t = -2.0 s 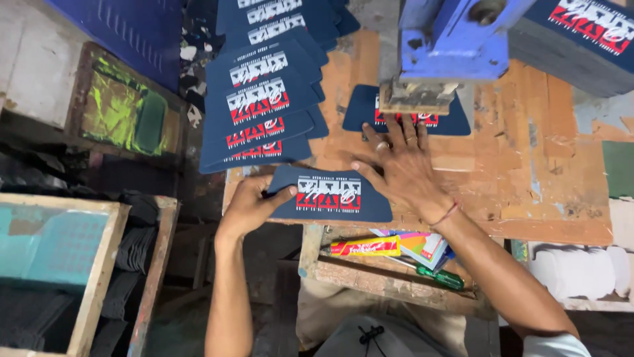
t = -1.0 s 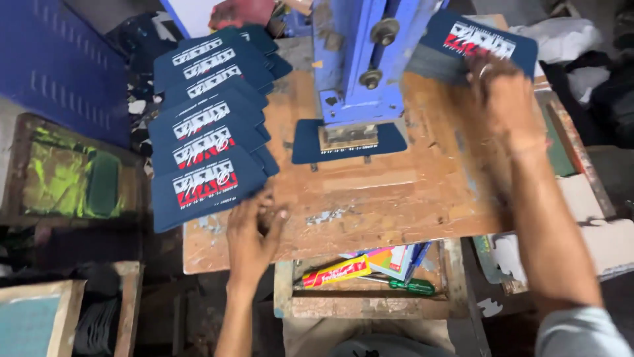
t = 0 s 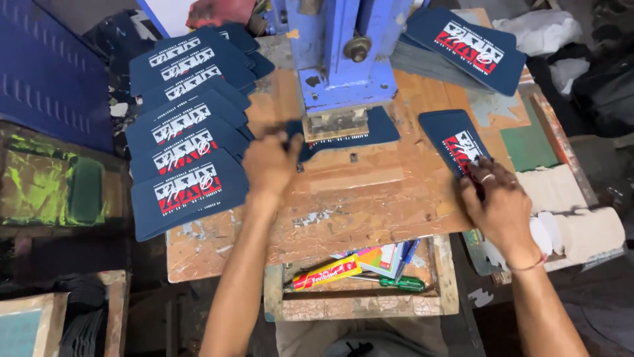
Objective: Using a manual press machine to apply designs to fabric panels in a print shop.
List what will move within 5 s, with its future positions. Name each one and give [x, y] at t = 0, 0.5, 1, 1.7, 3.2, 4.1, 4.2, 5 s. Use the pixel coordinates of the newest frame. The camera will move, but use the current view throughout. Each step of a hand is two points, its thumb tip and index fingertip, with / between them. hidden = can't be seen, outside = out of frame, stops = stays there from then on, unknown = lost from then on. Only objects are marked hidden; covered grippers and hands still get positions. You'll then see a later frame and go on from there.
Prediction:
navy fabric panel with red and white logo: [339, 131] [249, 232] [273, 234] [252, 222] [168, 62] stops
navy fabric panel with red and white logo: [463, 154] [425, 186] [349, 136] [322, 142] [332, 129] [267, 222] [260, 222] [177, 84]
navy fabric panel with red and white logo: hidden [466, 157] [466, 157] [466, 157] [398, 182] [325, 138] stops
left hand: [302, 137]/[291, 143] [207, 246]/[204, 233] [241, 238]/[241, 230] [218, 224]/[217, 214] [298, 140]/[286, 146] [238, 229]/[237, 227] [228, 223]/[226, 216] [271, 212]/[260, 193]
right hand: [465, 180]/[472, 167] [445, 210]/[445, 200] [325, 185]/[329, 144] [341, 240]/[336, 201] [376, 219]/[383, 193] [312, 214]/[309, 173] [332, 227]/[327, 189] [447, 82]/[466, 43]

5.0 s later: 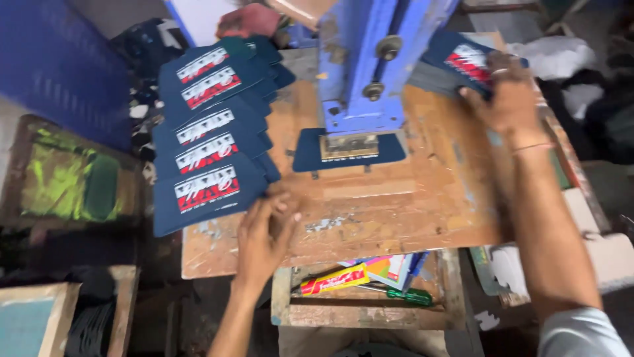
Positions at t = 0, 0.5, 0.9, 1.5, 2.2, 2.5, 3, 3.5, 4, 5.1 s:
navy fabric panel with red and white logo: [349, 149] [349, 149] [355, 137] [274, 242] [265, 225] [197, 114] [206, 110] stops
navy fabric panel with red and white logo: [474, 63] [474, 184] [473, 173] [407, 149] [338, 147] [338, 147] [338, 147] [350, 138] [287, 230] [211, 143]
navy fabric panel with red and white logo: hidden hidden hidden [464, 182] [464, 182] [464, 182] [464, 164] [415, 189] [430, 151] [354, 138]
left hand: [291, 212]/[282, 193] [298, 186]/[273, 157] [320, 146]/[310, 155] [249, 248]/[247, 240] [240, 229]/[239, 223] [169, 120]/[151, 106] [304, 220]/[293, 199] [303, 150]/[283, 136] [254, 240]/[249, 239] [174, 136]/[132, 116]
right hand: [470, 96]/[491, 59] [463, 205]/[487, 182] [478, 187]/[482, 186] [362, 197]/[382, 156] [350, 241]/[347, 203] [387, 239]/[389, 212] [475, 194]/[474, 188] [400, 209]/[409, 195] [383, 197]/[400, 158] [410, 208]/[413, 179]

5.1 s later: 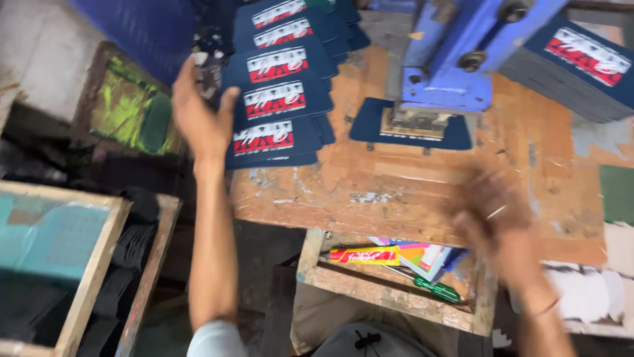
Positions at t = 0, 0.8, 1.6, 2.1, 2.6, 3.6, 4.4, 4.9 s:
navy fabric panel with red and white logo: [411, 126] [411, 126] [352, 199] [325, 204] [325, 207] [264, 138] stops
navy fabric panel with red and white logo: [587, 57] [532, 131] [502, 199] [468, 127] [406, 132] [401, 130] [407, 127] [341, 197]
navy fabric panel with red and white logo: hidden [577, 67] [577, 67] [577, 67] [577, 67] [554, 53] [542, 183] [505, 188]
left hand: [238, 94]/[204, 67] [346, 171]/[327, 139] [315, 195]/[304, 201] [299, 203]/[299, 197] [300, 206]/[298, 200] [314, 188]/[306, 169] [359, 130]/[342, 116] [303, 193]/[291, 191]
right hand: [462, 211]/[473, 182] [504, 162]/[528, 142] [512, 226]/[516, 209] [405, 167]/[426, 134] [360, 183]/[371, 147] [538, 93]/[581, 51] [543, 217]/[551, 213] [436, 219]/[471, 183]

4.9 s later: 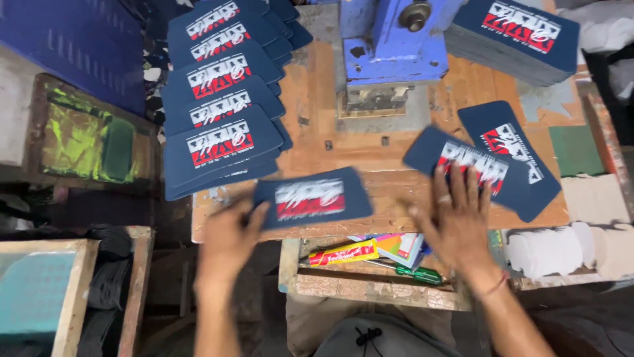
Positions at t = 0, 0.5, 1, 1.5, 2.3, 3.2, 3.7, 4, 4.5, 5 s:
navy fabric panel with red and white logo: [310, 198] [298, 204] [228, 126] [241, 19] stops
navy fabric panel with red and white logo: [471, 167] [368, 119] [356, 127] [356, 127] [371, 115] [305, 215] [211, 59] [227, 47] stops
navy fabric panel with red and white logo: [513, 154] [513, 154] [513, 154] [496, 157] [440, 177] [367, 123] [365, 123] [365, 123] [365, 123] [370, 117]
navy fabric panel with red and white logo: [521, 27] [521, 27] [521, 27] [521, 27] [521, 27] [521, 27] [521, 27] [521, 27] [489, 144] [512, 161]
left hand: [271, 200]/[259, 199] [268, 206]/[268, 203] [193, 136]/[194, 131] [231, 98]/[211, 85] [331, 116]/[320, 121] [279, 212]/[277, 205] [181, 72]/[164, 58] [232, 102]/[204, 84] [307, 194]/[296, 184] [322, 120]/[307, 115]
right hand: [410, 206]/[438, 165] [328, 178]/[336, 138] [386, 235]/[385, 199] [495, 175]/[504, 173] [412, 207]/[423, 182] [331, 183]/[336, 145] [382, 234]/[380, 199] [474, 143]/[490, 122] [518, 163]/[518, 146] [515, 182]/[521, 182]

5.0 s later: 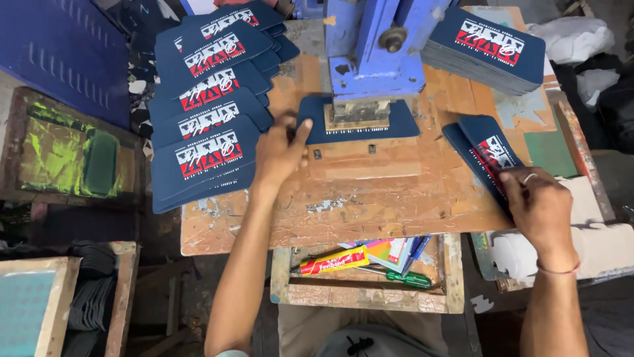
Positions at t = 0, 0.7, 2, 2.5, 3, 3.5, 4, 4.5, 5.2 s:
navy fabric panel with red and white logo: [358, 119] [285, 215] [286, 214] [194, 72] [204, 77] stops
navy fabric panel with red and white logo: [495, 159] [420, 112] [345, 125] [345, 125] [345, 125] [345, 125] [309, 196] [288, 216] [195, 112]
navy fabric panel with red and white logo: hidden [490, 168] [490, 168] [490, 168] [485, 156] [429, 179] [457, 157] [346, 128] [340, 123]
left hand: [310, 123]/[295, 119] [252, 220]/[249, 214] [252, 219]/[249, 210] [151, 83]/[119, 60] [296, 197]/[286, 177] [302, 142]/[280, 121] [274, 197]/[263, 195] [257, 217]/[258, 213] [161, 119]/[131, 100]
right hand: [499, 179]/[505, 179] [361, 163]/[384, 125] [327, 193]/[328, 158] [394, 211]/[397, 188] [488, 166]/[493, 165] [413, 192]/[420, 187] [403, 197]/[426, 160] [313, 186]/[317, 147] [441, 178]/[452, 161]

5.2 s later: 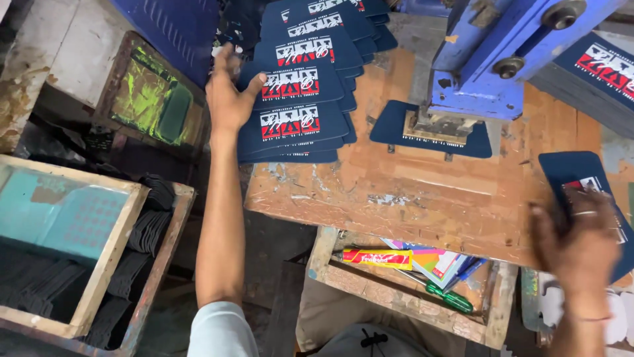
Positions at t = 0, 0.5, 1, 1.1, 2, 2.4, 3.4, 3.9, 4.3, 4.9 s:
navy fabric panel with red and white logo: [432, 130] [432, 130] [446, 127] [449, 126] [352, 205] [284, 123] [290, 121] stops
navy fabric panel with red and white logo: [590, 208] [514, 203] [504, 207] [505, 203] [438, 130] [438, 130] [438, 130] [450, 125] [345, 172] [345, 174]
navy fabric panel with red and white logo: [606, 67] [606, 67] [606, 67] [606, 67] [606, 67] [606, 67] [617, 192] [548, 201] [547, 180] [614, 179]
navy fabric panel with red and white logo: hidden hidden hidden hidden hidden hidden hidden hidden [511, 204] [524, 215]
left hand: [265, 83]/[245, 59] [363, 189]/[358, 166] [402, 122]/[383, 118] [409, 130]/[390, 133] [329, 196]/[327, 187] [259, 120]/[251, 103] [369, 158]/[351, 126] [407, 128]/[391, 131] [303, 178]/[302, 177] [297, 179]/[301, 173]
right hand: [528, 211]/[548, 196] [509, 219]/[512, 214] [473, 223]/[484, 213] [458, 236]/[479, 210] [397, 195]/[407, 154] [441, 241]/[447, 205] [578, 221]/[595, 217] [520, 231]/[534, 215] [586, 218]/[578, 218] [484, 231]/[504, 212]

